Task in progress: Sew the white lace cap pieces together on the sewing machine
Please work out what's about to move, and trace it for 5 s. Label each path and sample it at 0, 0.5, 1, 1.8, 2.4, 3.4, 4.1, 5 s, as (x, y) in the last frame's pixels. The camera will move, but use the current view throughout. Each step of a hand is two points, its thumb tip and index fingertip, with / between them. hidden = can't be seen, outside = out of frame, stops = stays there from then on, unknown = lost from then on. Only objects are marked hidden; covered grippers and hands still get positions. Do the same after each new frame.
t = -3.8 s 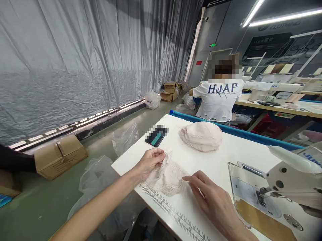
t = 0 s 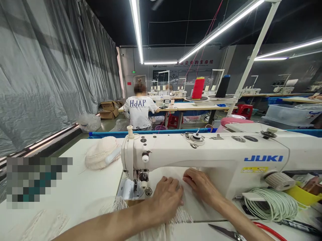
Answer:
left hand: (183, 201)/(182, 194) (179, 201)/(179, 194) (174, 198)/(185, 190) (176, 193)/(184, 194) (175, 185)/(175, 189) (172, 191)/(178, 193) (171, 191)/(174, 197) (167, 199)/(172, 198)
right hand: (181, 177)/(183, 177) (187, 180)/(187, 186) (186, 181)/(186, 183) (187, 183)/(187, 183) (194, 184)/(191, 191) (189, 187)/(188, 189) (188, 185)/(190, 191) (193, 184)/(193, 192)

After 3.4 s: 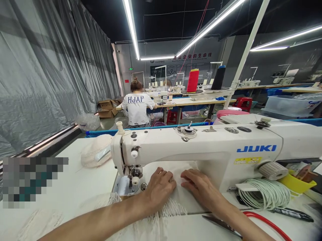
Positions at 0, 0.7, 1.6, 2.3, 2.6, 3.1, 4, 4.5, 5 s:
sheer white mesh piece: (178, 179) (177, 178) (178, 177) (177, 176) (179, 177) (178, 175) (182, 177) (183, 176) (185, 176)
left hand: (167, 185)/(173, 187) (166, 185)/(169, 191) (162, 193)/(167, 191) (160, 188)/(169, 189) (164, 186)/(174, 184) (165, 185)/(176, 182) (172, 188)/(179, 185) (171, 188)/(182, 182) (168, 187)/(174, 187)
right hand: (184, 180)/(183, 182) (183, 179)/(185, 184) (188, 177)/(188, 184) (184, 175)/(184, 184) (184, 176)/(185, 183) (180, 179)/(179, 183) (186, 173)/(187, 181) (190, 180)/(188, 183) (205, 180)/(197, 180)

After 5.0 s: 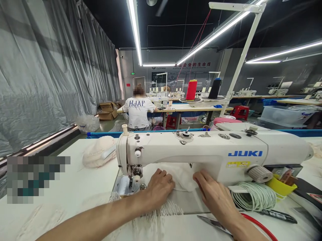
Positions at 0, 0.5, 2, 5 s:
left hand: (166, 188)/(172, 189) (160, 189)/(173, 187) outside outside
right hand: (201, 182)/(194, 183) (187, 178)/(186, 186) unknown

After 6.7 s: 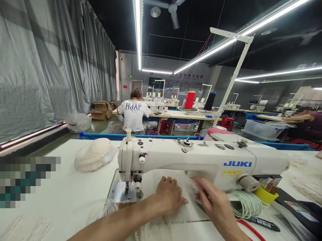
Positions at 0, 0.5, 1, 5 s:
sheer white mesh piece: (189, 214) outside hidden hidden
red and yellow handled scissors: (239, 228) (241, 239) stops
left hand: (187, 200)/(182, 197) (204, 222)/outside unknown

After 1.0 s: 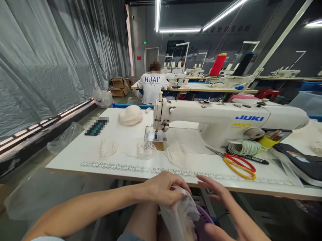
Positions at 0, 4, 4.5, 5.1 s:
sheer white mesh piece: (179, 216) hidden hidden (235, 218)
right hand: (197, 213)/(196, 175) (278, 151)/(281, 147) (282, 154)/(286, 150) outside

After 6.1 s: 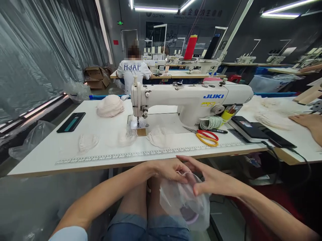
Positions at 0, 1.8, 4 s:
white lace cap piece: (127, 137) (138, 139) (139, 144)
sheer white mesh piece: (184, 201) (124, 140) (126, 144)
left hand: (194, 187)/(195, 187) (131, 148)/(130, 143) (142, 129)/(135, 129)

